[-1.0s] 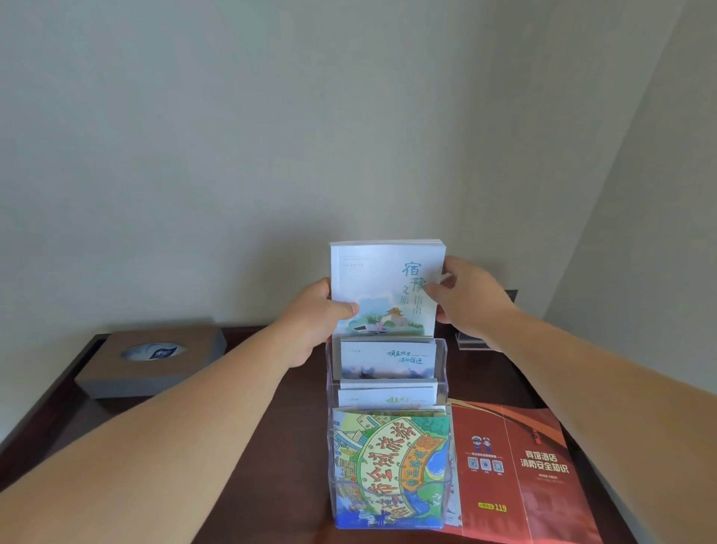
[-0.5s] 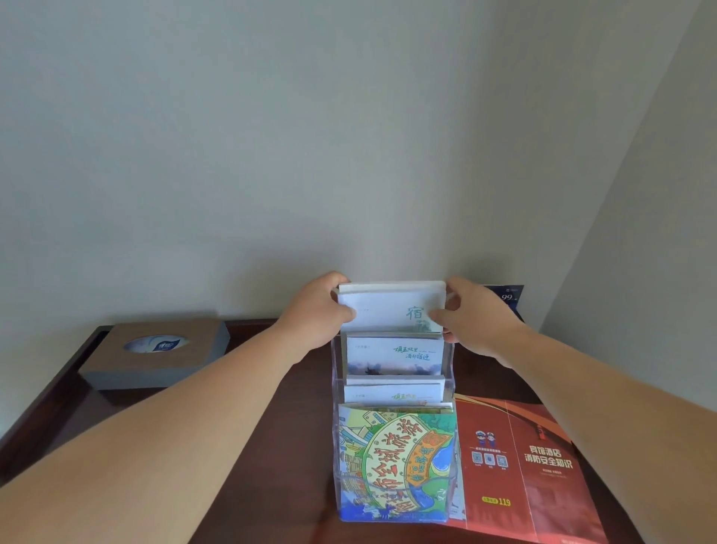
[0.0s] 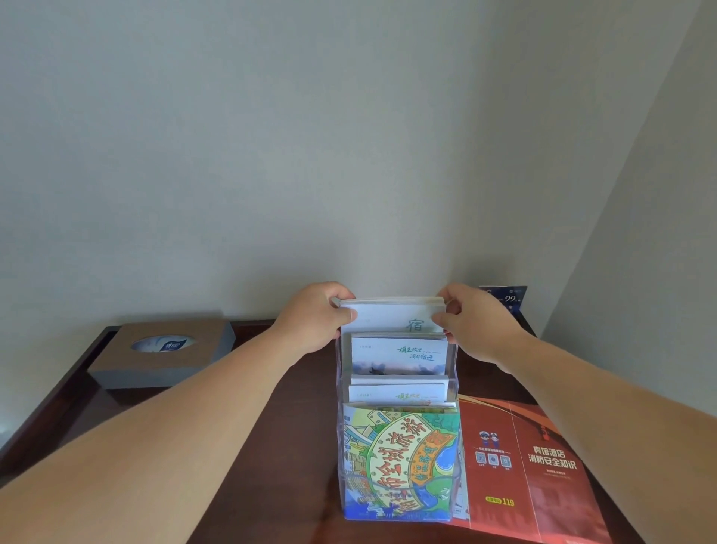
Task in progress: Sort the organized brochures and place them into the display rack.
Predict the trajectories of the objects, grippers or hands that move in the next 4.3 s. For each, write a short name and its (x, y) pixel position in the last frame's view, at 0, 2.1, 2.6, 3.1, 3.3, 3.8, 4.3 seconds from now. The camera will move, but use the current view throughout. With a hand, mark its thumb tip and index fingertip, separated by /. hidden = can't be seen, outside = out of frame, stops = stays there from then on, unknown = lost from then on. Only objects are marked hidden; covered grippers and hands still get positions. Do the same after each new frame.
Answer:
pink brochures with red photo: hidden (151, 430) (151, 430) (151, 430) (151, 430) (151, 430) (92, 469)
left hand: (351, 312)/(356, 308) (344, 335)/(350, 344) (343, 328)/(349, 336) (345, 323)/(348, 337) (304, 303)/(306, 322) (133, 419)/(125, 432) (112, 460)/(99, 470)
right hand: (435, 312)/(433, 310) (453, 346)/(445, 348) unknown

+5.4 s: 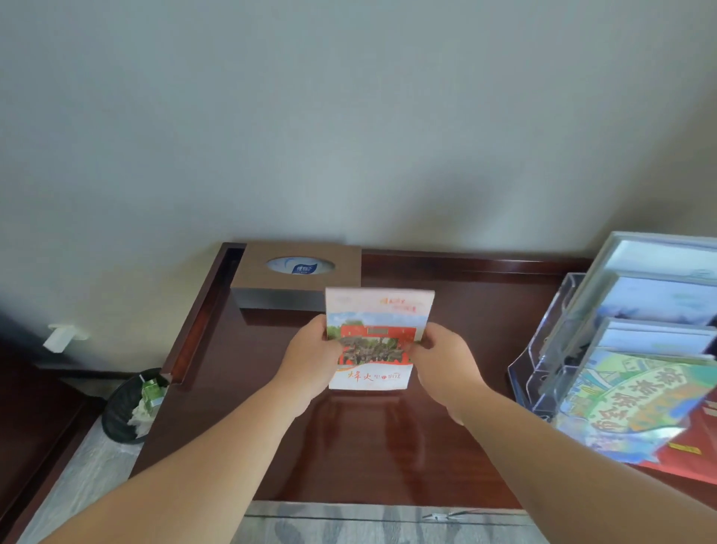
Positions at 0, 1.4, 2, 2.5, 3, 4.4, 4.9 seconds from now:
white booklets with green title: (655, 258) (655, 258) (655, 258) (655, 258) (655, 258) (655, 258) (550, 235)
pink brochures with red photo: (376, 342) outside (697, 290) (672, 300) (664, 301) (639, 297) (542, 273)
clear acrylic display rack with brochures: (611, 370) (611, 370) (611, 370) (611, 370) (611, 370) (605, 366) (544, 349)
left hand: (332, 347)/(353, 326) (650, 245)/(655, 234) (601, 284)/(603, 289) (585, 302)/(592, 315) (599, 286)/(603, 306) (585, 298)/(560, 323) (522, 269)/(497, 299)
right hand: (411, 344)/(399, 339) outside outside (698, 311)/(716, 332) (699, 310)/(690, 314) outside/(671, 349) (662, 284)/(602, 325)

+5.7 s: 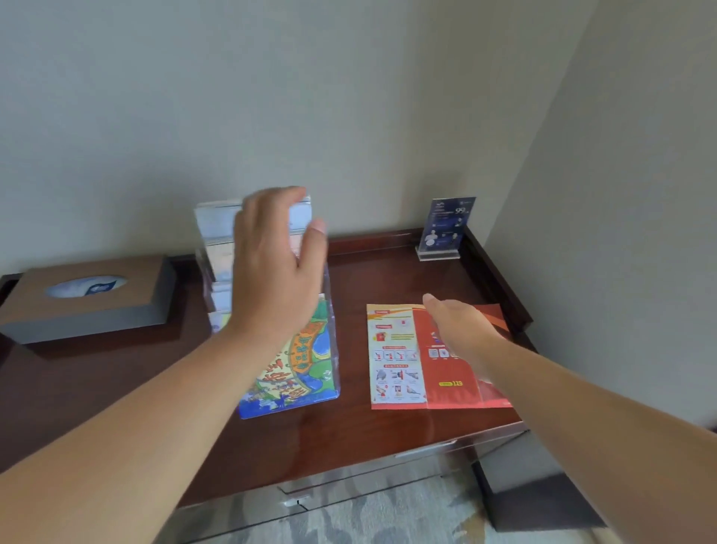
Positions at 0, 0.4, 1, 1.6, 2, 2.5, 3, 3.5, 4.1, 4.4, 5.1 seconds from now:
red trifold fire safety leaflet: (444, 359) (444, 359) (445, 356) (443, 357) (440, 358) (434, 361) (437, 368) (452, 352) (431, 332) (448, 329) (504, 304)
left hand: (310, 220)/(299, 199) (435, 348)/(420, 333) (447, 389)/(431, 353) (445, 371)/(443, 346) (449, 357)/(445, 330) (454, 346)/(444, 320) (457, 312)/(443, 300) (463, 281)/(462, 290) (452, 246)/(450, 254) (455, 240)/(458, 241) (430, 268)/(399, 265)
right hand: (428, 294)/(426, 319) (504, 350)/(497, 353) (482, 387)/(498, 351) (452, 365)/(491, 328) (457, 370)/(492, 331) (459, 368)/(488, 333) (450, 378)/(480, 336) (464, 361)/(502, 320) (525, 310)/(512, 309) (521, 307)/(519, 305) (520, 300)/(504, 291)

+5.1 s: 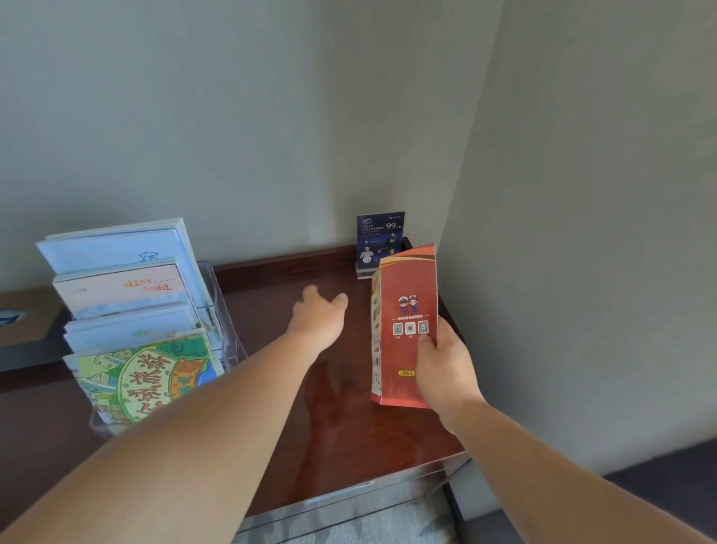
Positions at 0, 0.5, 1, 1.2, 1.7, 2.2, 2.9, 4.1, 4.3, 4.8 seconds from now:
red trifold fire safety leaflet: (408, 331) (417, 319) (382, 333) (372, 340) (352, 395) (347, 399) (338, 398) (341, 398) (348, 373) (245, 300)
left hand: (340, 291)/(314, 288) (358, 303)/(368, 330) (382, 310)/(391, 312) (354, 328)/(368, 317) (335, 373)/(337, 369) (340, 365)/(330, 332) (358, 425)/(337, 386) (318, 383)/(326, 387) (324, 365)/(333, 366) (197, 297)/(208, 298)
right hand: (424, 326)/(407, 317) (441, 322)/(418, 312) (369, 363)/(375, 316) (391, 336)/(412, 303) (377, 374)/(384, 384) (360, 389)/(364, 332) (362, 404)/(362, 333) (354, 424)/(355, 367) (363, 371)/(381, 346) (276, 292)/(273, 299)

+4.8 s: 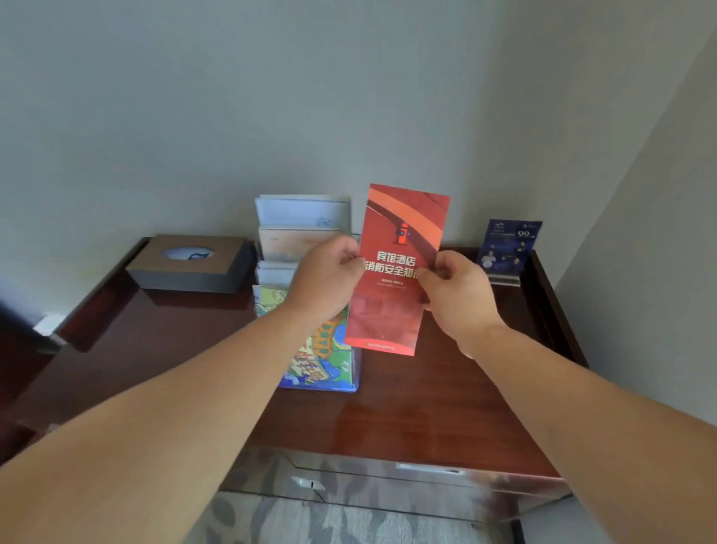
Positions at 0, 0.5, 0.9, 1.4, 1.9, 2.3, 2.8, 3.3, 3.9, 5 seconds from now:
white booklets with green title: (304, 213) (304, 213) (304, 213) (304, 213) (304, 213) (304, 213) (304, 213) (304, 213) (304, 213) (327, 159)
pink brochures with red photo: (294, 243) (294, 243) (294, 243) (294, 243) (294, 243) (294, 243) (294, 243) (294, 243) (294, 243) (330, 188)
red trifold fire safety leaflet: (394, 271) (279, 278) (300, 311) (290, 305) (304, 316) (302, 324) (303, 327) (304, 334) (305, 335) (337, 273)
clear acrylic display rack with brochures: (286, 296) (286, 296) (286, 296) (286, 296) (286, 296) (286, 296) (286, 296) (286, 296) (286, 296) (337, 251)
left hand: (360, 260)/(366, 263) (246, 277)/(245, 285) (264, 305)/(264, 312) (254, 298)/(255, 306) (266, 308)/(271, 313) (274, 315)/(268, 324) (271, 307)/(270, 315) (274, 312)/(271, 322) (248, 307)/(242, 321) (313, 274)/(317, 276)
right hand: (420, 270)/(418, 275) (310, 276)/(313, 282) (331, 300)/(333, 305) (321, 301)/(329, 315) (333, 344)/(322, 344) (325, 326)/(326, 333) (328, 328)/(329, 339) (335, 333)/(332, 345) (353, 336)/(357, 338) (355, 274)/(360, 276)

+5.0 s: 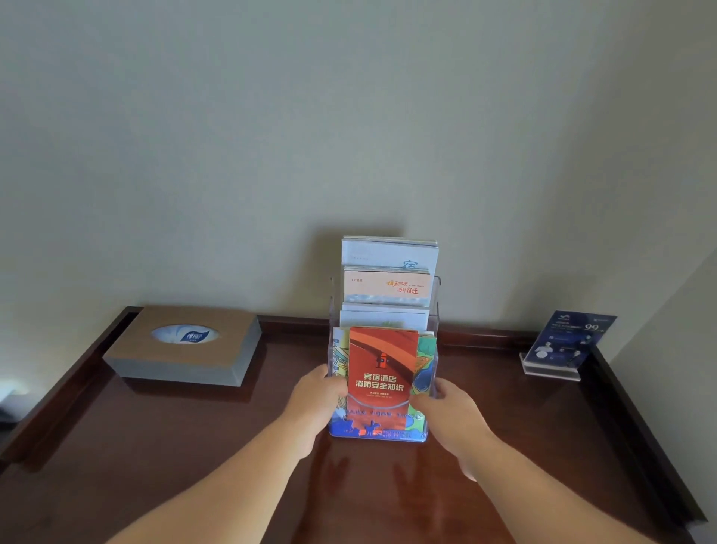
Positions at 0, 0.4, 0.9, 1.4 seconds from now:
white booklets with green title: (390, 256) (390, 234) (387, 227) (388, 228)
pink brochures with red photo: (387, 286) (388, 263) (385, 256) (385, 256)
red trifold fire safety leaflet: (380, 379) (381, 354) (380, 345) (380, 344)
clear acrylic display rack with brochures: (382, 352) (383, 328) (381, 319) (382, 318)
left hand: (351, 381)/(354, 382) (351, 361)/(362, 355) (352, 351)/(362, 341) (358, 350)/(362, 341)
right hand: (406, 385)/(411, 385) (406, 358)/(409, 356) (399, 349)/(405, 348) (400, 350)/(406, 348)

